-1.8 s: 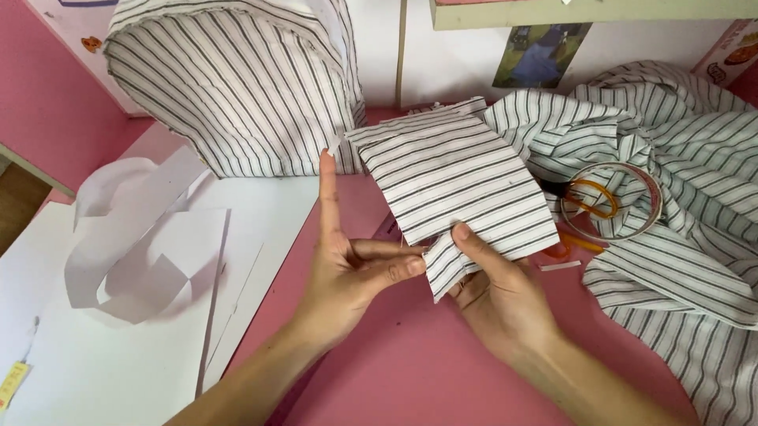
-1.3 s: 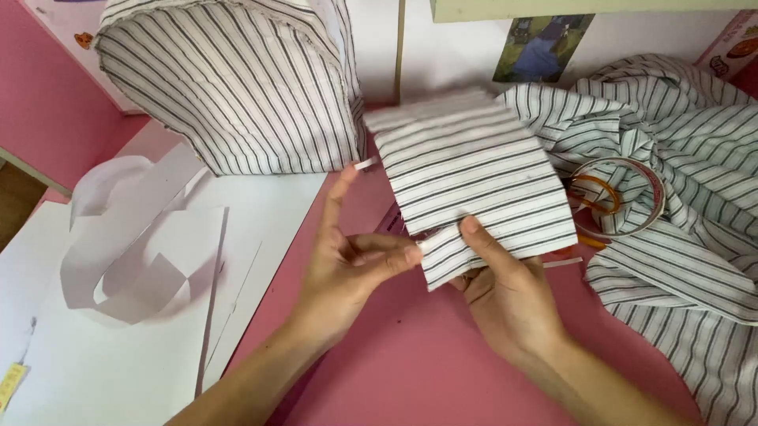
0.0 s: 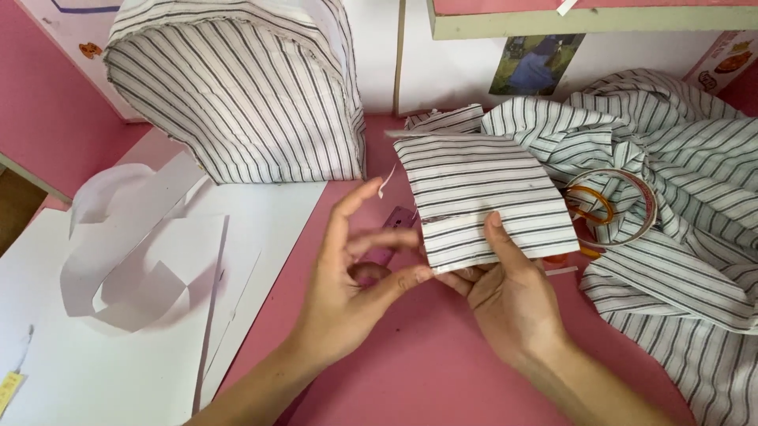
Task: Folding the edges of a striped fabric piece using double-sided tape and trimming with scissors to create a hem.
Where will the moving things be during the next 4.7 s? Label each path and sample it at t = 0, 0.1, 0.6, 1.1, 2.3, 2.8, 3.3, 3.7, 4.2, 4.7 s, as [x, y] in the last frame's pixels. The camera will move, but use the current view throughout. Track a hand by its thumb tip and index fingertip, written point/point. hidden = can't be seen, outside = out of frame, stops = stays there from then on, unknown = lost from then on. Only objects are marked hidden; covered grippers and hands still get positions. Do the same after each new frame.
striped fabric piece: [486, 199] [490, 199] [473, 203] [471, 206] [470, 207] stops
white double-sided tape strip: [387, 181] [391, 204] [407, 252] [410, 265] [409, 259] [409, 260] [412, 265] [412, 269] stops
left hand: [427, 276]/[378, 183] [407, 253]/[383, 205] [414, 262]/[411, 246] [418, 273]/[415, 255] [413, 262]/[412, 249] [412, 269]/[412, 252] [411, 275]/[411, 261] [406, 257]/[410, 251] [404, 263]/[409, 253] [401, 264]/[410, 262]
right hand: [492, 220]/[476, 198] [493, 220]/[481, 197] [469, 223]/[448, 214] [465, 224]/[439, 220] [430, 272]/[422, 242] [420, 284]/[422, 243] [419, 277]/[431, 237] [413, 281]/[421, 247] [418, 290]/[417, 260] [416, 287]/[411, 265]

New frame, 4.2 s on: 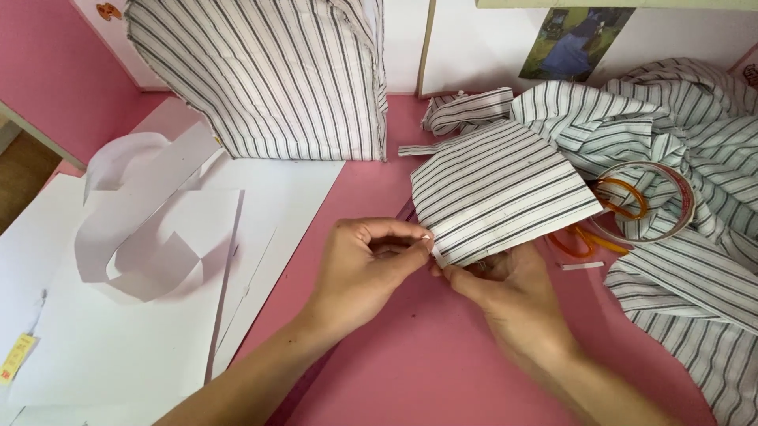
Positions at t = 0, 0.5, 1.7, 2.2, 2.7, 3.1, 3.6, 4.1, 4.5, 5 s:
striped fabric piece: [501, 193] [498, 193] [501, 194] [506, 192] [499, 193] [485, 193] [493, 190] [494, 189] [503, 188] [503, 192]
white double-sided tape strip: [436, 252] [435, 255] [439, 251] [438, 238] [432, 250] [412, 239] [427, 229] [438, 216] [443, 220] [442, 225]
left hand: [429, 245]/[434, 235] [426, 246]/[435, 244] [428, 240]/[435, 234] [451, 264]/[443, 221] [426, 238]/[391, 195] [400, 222]/[359, 199] [437, 251]/[413, 207] [439, 235]/[433, 224] [436, 243]/[454, 231] [430, 260]/[456, 238]
right hand: [442, 273]/[442, 242] [439, 270]/[436, 247] [441, 269]/[434, 249] [451, 261]/[446, 244] [435, 274]/[426, 250] [434, 265]/[431, 239] [466, 232]/[464, 235] [476, 227]/[466, 222] stops

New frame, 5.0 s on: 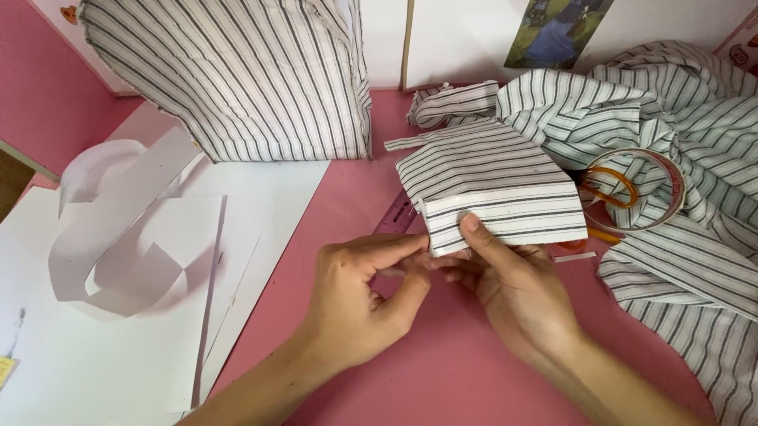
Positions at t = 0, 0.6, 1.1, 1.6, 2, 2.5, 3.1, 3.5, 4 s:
striped fabric piece: [489, 189] [491, 189] [492, 187] [490, 188] [499, 184] stops
white double-sided tape strip: [428, 227] [428, 232] [426, 230] [419, 234] [367, 184] [432, 302] stops
left hand: [417, 265]/[442, 240] [429, 256]/[451, 246] [434, 258]/[448, 250] [411, 256]/[414, 259] [359, 211]/[368, 212] [421, 240]/[418, 216] [417, 246]/[435, 207] [422, 243]/[440, 208] [430, 259]/[452, 212]
right hand: [464, 221]/[455, 223] [465, 223]/[457, 226] [464, 225]/[461, 231] [457, 228]/[447, 222] [479, 220]/[481, 203] [481, 219]/[476, 214] [474, 221]/[459, 209] [472, 221]/[459, 207] [480, 224]/[469, 210]

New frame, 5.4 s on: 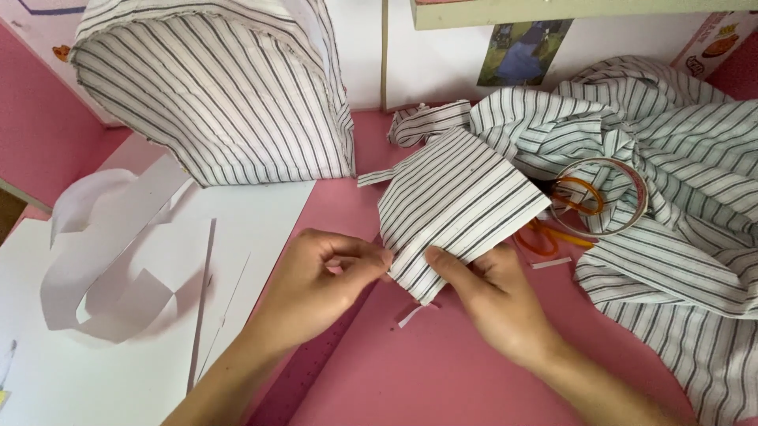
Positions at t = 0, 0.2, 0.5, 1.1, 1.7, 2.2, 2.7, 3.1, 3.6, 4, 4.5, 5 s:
striped fabric piece: [458, 211] [458, 211] [456, 212] [468, 208] [458, 220] [366, 314] [353, 298] [356, 288] [316, 267] [302, 260] [295, 257] [296, 259]
orange-handled scissors: [553, 205] [553, 205] [553, 205] [553, 205] [553, 205] [553, 205] [520, 189] [523, 197] [475, 262] [459, 270] [448, 263] [447, 266]
left hand: [388, 258]/[399, 265] [387, 271]/[401, 267] [386, 276]/[395, 268] [317, 225]/[321, 230] [369, 228]/[357, 173] [407, 294]/[400, 247] [361, 235]/[362, 233] [330, 218]/[337, 182] [280, 205]/[285, 166] [264, 197]/[267, 161] stops
right hand: [431, 253]/[419, 249] [429, 254]/[422, 274] [428, 259]/[436, 287] [439, 244]/[436, 263] [460, 258]/[457, 242] [424, 339]/[392, 311] [540, 220]/[544, 175] [539, 231]/[537, 174] [484, 254]/[446, 234] [466, 291]/[425, 243] [463, 289]/[435, 239] [457, 289]/[426, 240]

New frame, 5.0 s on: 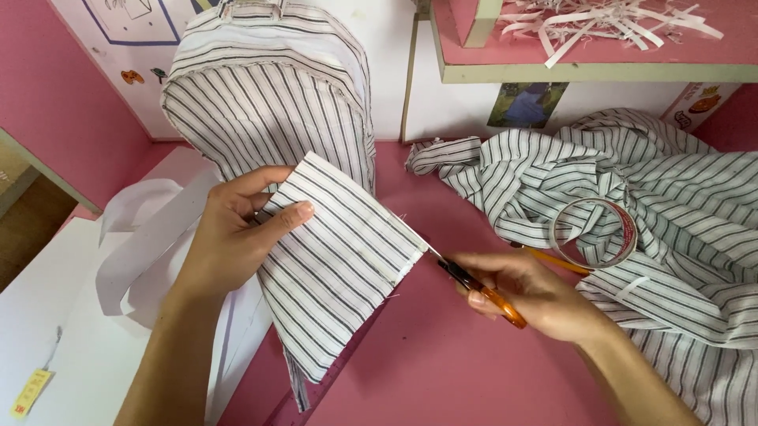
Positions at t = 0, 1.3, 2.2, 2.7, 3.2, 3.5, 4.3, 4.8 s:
striped fabric piece: [335, 262] [360, 281] [360, 285] [363, 289] [364, 293] [364, 294] [397, 259] [395, 269]
orange-handled scissors: [462, 276] [468, 283] [461, 275] [466, 295] [467, 295] [463, 296] [501, 223] [520, 219]
left hand: [313, 206]/[315, 183] [342, 225]/[345, 191] [341, 226]/[351, 196] [349, 230]/[360, 212] [352, 232]/[363, 215] [351, 235]/[363, 213] [359, 201]/[365, 184] [394, 254]/[392, 229]
right hand: [468, 300]/[441, 256] [453, 306]/[425, 260] [454, 297]/[425, 260] [446, 306]/[423, 259] [448, 306]/[424, 261] [452, 308]/[428, 259] [467, 252]/[479, 220] [484, 235]/[493, 212]

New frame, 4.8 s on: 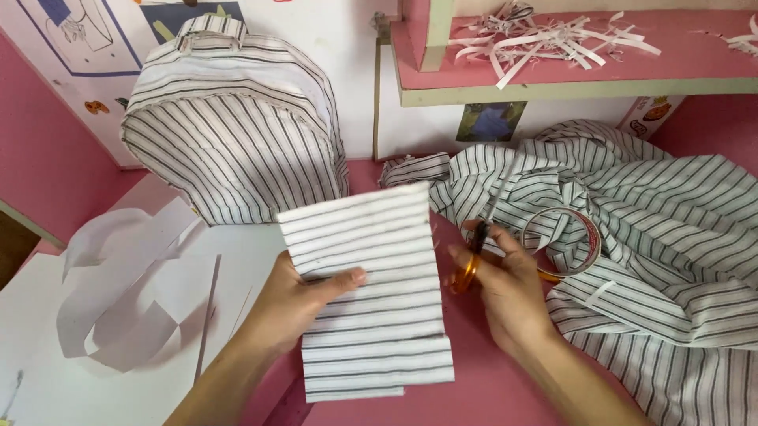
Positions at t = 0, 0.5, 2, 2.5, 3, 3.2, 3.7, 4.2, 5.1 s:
striped fabric piece: [367, 291] [325, 248] [329, 256] [367, 295] [381, 296] [370, 274] [393, 311] [385, 242] [430, 243]
orange-handled scissors: [478, 239] [424, 283] [426, 265] [463, 276] [462, 288] [459, 282] [471, 289] [483, 296] hidden
left hand: [365, 277]/[363, 251] [317, 239]/[308, 215] [328, 242]/[323, 225] [356, 255]/[356, 248] [360, 260]/[356, 239] [338, 262]/[335, 231] [345, 251]/[333, 208] [320, 240]/[319, 239] [384, 307]/[400, 299]
right hand: [454, 252]/[463, 228] [423, 308]/[401, 265] [433, 290]/[417, 288] [485, 290]/[461, 266] [474, 302]/[472, 297] [469, 272]/[448, 258] [432, 300]/[435, 300] [519, 206]/[497, 217] [460, 246]/[436, 233]

